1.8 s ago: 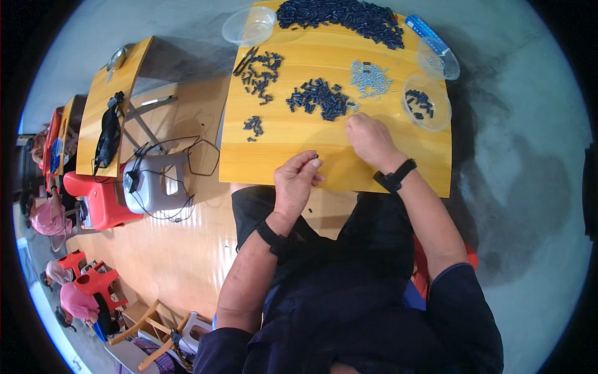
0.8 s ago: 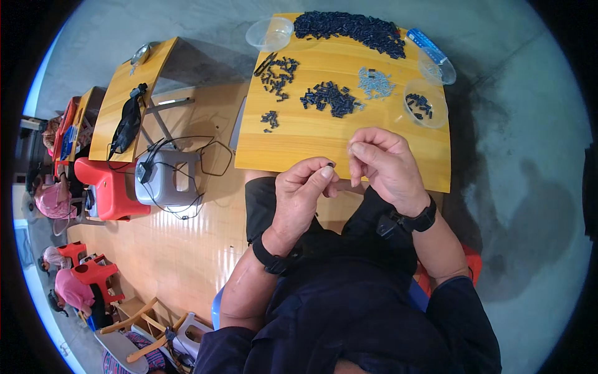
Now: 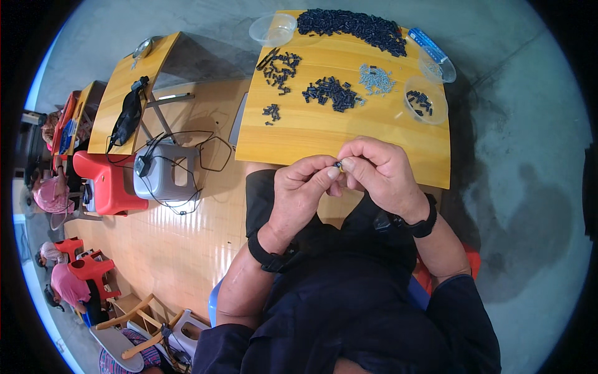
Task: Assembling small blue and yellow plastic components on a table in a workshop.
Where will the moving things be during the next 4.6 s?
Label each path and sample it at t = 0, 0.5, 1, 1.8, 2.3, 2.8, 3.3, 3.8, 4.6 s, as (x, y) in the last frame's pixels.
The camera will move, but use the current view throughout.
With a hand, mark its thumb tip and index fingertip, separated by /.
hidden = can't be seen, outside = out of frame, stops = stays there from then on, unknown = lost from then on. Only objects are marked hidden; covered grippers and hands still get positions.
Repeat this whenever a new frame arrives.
small dark blue plastic sleeve: (337, 165) (337, 164) (337, 161) (337, 166) (325, 158) (322, 155) (313, 151) (320, 157) (324, 161)
small dark blue plastic cap: hidden hidden hidden hidden hidden hidden hidden (339, 138) (328, 155)
left hand: (335, 171)/(339, 164) (338, 170)/(342, 165) (335, 168)/(341, 162) (333, 171)/(338, 168) (322, 163)/(326, 161) (320, 161)/(323, 157) (310, 156)/(316, 150) (318, 162)/(321, 154) (323, 169)/(328, 162)
right hand: (349, 161)/(343, 165) (350, 164)/(346, 160) (347, 163)/(345, 160) (338, 123)/(339, 125) (322, 107)/(327, 107) (323, 108)/(327, 108) (329, 120)/(328, 122) (346, 138)/(341, 137) (335, 159)/(331, 157)

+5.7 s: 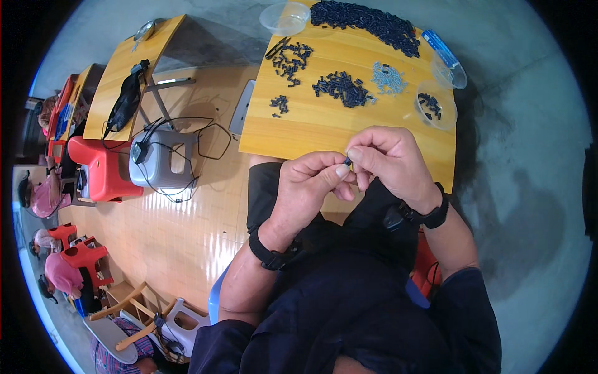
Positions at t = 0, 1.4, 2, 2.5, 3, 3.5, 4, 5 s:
left hand: (342, 168)/(350, 161) (348, 170)/(353, 159) (349, 172)/(354, 165) (348, 175)/(356, 170) (343, 171)/(351, 163) (345, 168)/(354, 164) (349, 178)/(356, 174) (316, 141)/(316, 139)
right hand: (354, 151)/(349, 158) (354, 144)/(351, 178) (353, 140)/(351, 185) (346, 150)/(358, 189) (341, 154)/(346, 180) (358, 144)/(354, 184) (350, 160)/(351, 189) (408, 104)/(411, 109)

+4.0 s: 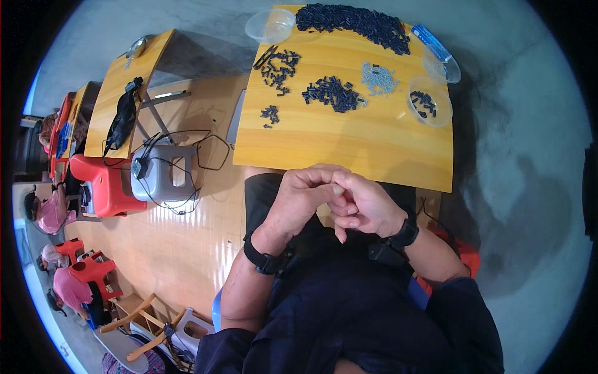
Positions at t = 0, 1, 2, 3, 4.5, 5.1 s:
left hand: (339, 186)/(347, 182) (309, 149)/(309, 147) (307, 120)/(307, 124) (317, 153)/(319, 153) (338, 145)/(345, 153) (336, 152)/(342, 163)
right hand: (340, 169)/(342, 197) (401, 104)/(404, 108) (366, 134)/(370, 139) (373, 105)/(373, 103) (350, 151)/(348, 153) (348, 156)/(343, 158)

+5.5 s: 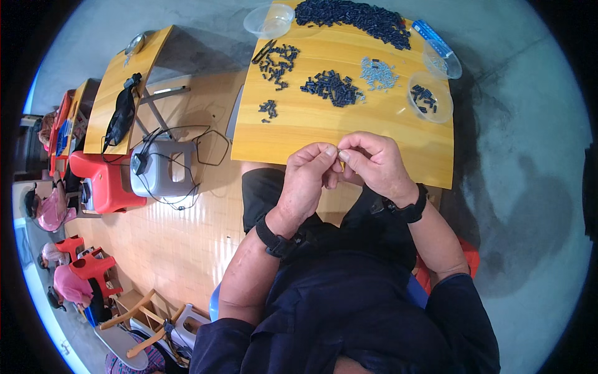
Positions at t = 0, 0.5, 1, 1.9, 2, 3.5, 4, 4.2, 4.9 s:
small dark blue plastic sleeve: hidden hidden (319, 150) (315, 155) (314, 155) (322, 163) (323, 164) (324, 166) (322, 158)
tiny light grey insert: hidden (337, 147) (336, 147) (333, 154) (333, 154) (324, 161) (325, 162) (325, 163) hidden
left hand: (331, 148)/(339, 159) (324, 146)/(335, 149) (322, 154)/(327, 144) (315, 161)/(319, 151) (314, 161)/(318, 151) (320, 169)/(324, 164) (321, 169)/(325, 163) (322, 170)/(327, 165) (318, 161)/(325, 159)
right hand: (344, 153)/(339, 154) (344, 148)/(339, 149) (345, 146)/(338, 147) (342, 156)/(335, 156) (342, 155)/(335, 156) (332, 161)/(330, 162) (332, 160)/(328, 163) (333, 163)/(331, 165) (330, 158)/(325, 152)

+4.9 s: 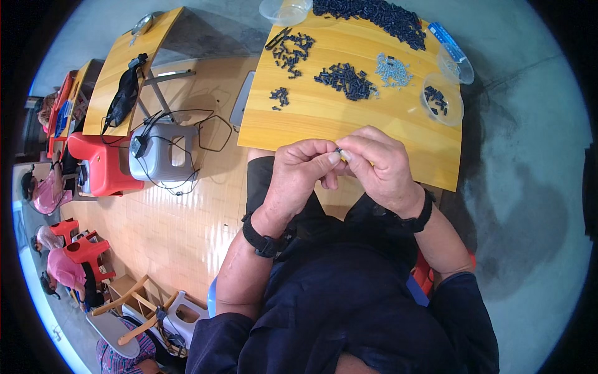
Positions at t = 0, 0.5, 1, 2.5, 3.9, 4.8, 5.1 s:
small dark blue plastic sleeve: (337, 151) (340, 155) hidden (320, 157) (329, 150) (338, 171) (337, 171)
small dark blue plastic cap: hidden hidden hidden (336, 87) (350, 130) (344, 158) (341, 170)
left hand: (333, 153)/(339, 152) (337, 159)/(343, 158) (341, 169)/(347, 169) (318, 159)/(322, 160) (327, 157)/(331, 151) (336, 178)/(343, 171) (335, 178)/(341, 171)
right hand: (347, 151)/(343, 145) (349, 158)/(349, 154) (352, 172)/(348, 167) (345, 100)/(341, 91) (358, 127)/(350, 125) unknown

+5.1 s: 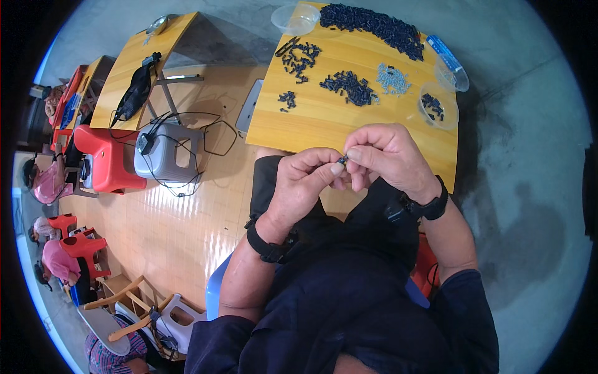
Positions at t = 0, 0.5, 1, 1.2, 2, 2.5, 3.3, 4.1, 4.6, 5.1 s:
small dark blue plastic sleeve: (341, 161) (341, 161) (347, 160) (348, 158) (348, 149) (357, 159) hidden hidden hidden hidden
small dark blue plastic cap: (346, 158) (345, 160) (347, 154) (347, 152) (349, 144) (358, 157) hidden hidden hidden hidden
left hand: (339, 167)/(344, 161) (340, 167)/(346, 161) (345, 163)/(353, 161) (348, 164)/(356, 162) (348, 156)/(350, 151) (357, 168)/(361, 166) (353, 174)/(360, 166) (328, 164)/(328, 160) (315, 161)/(315, 160) (316, 162)/(317, 160)
right hand: (354, 148)/(348, 156) (353, 149)/(349, 157) (351, 152)/(346, 159) (350, 153)/(345, 160) (364, 118)/(360, 157) (359, 133)/(364, 178) (350, 156)/(357, 181) (419, 99)/(422, 105) (355, 99)/(355, 97) (355, 106)/(357, 105)

